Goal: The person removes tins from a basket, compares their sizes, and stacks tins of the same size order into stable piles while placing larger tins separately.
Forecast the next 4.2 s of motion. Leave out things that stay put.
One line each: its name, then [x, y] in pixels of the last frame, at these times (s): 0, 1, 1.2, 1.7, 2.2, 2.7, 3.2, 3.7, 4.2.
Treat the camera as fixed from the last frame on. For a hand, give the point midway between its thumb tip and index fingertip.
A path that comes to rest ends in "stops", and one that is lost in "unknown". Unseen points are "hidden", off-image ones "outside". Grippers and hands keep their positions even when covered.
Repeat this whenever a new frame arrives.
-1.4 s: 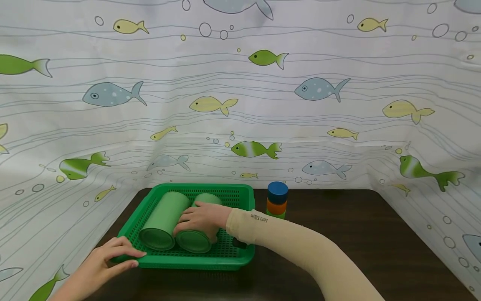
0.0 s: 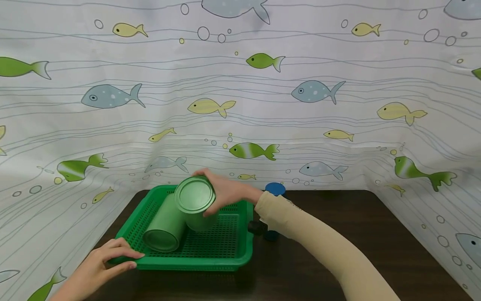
light green tin: [198, 203] [254, 155] [277, 149] [313, 158] [316, 176] [314, 199] [312, 213] [309, 218] [309, 220]
right hand: [193, 196] [255, 143] [280, 138] [315, 147] [319, 165] [316, 187] [314, 198] [312, 204] [312, 206]

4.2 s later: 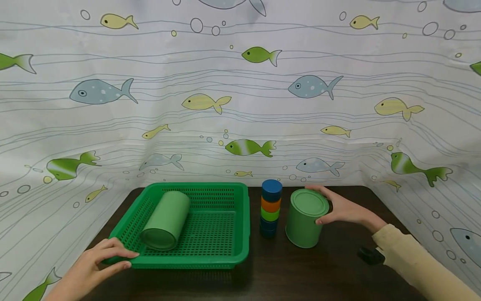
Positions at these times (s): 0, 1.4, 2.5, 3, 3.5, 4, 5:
left hand: [125, 265] [125, 265] [125, 266] [120, 267] [112, 266] stops
right hand: [309, 203] [311, 205] [298, 178] [251, 159] [190, 181] [157, 212] [157, 240]

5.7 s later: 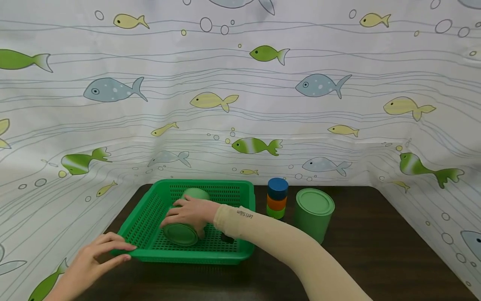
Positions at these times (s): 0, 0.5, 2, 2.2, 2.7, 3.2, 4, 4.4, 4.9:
light green tin: [186, 217] [182, 215] [256, 158] [276, 152] [301, 147] [342, 151] [360, 179] [357, 194] [354, 209]
right hand: [174, 236] [170, 221] [253, 146] [276, 138] [305, 132] [348, 136] [366, 166] [361, 181] [357, 195]

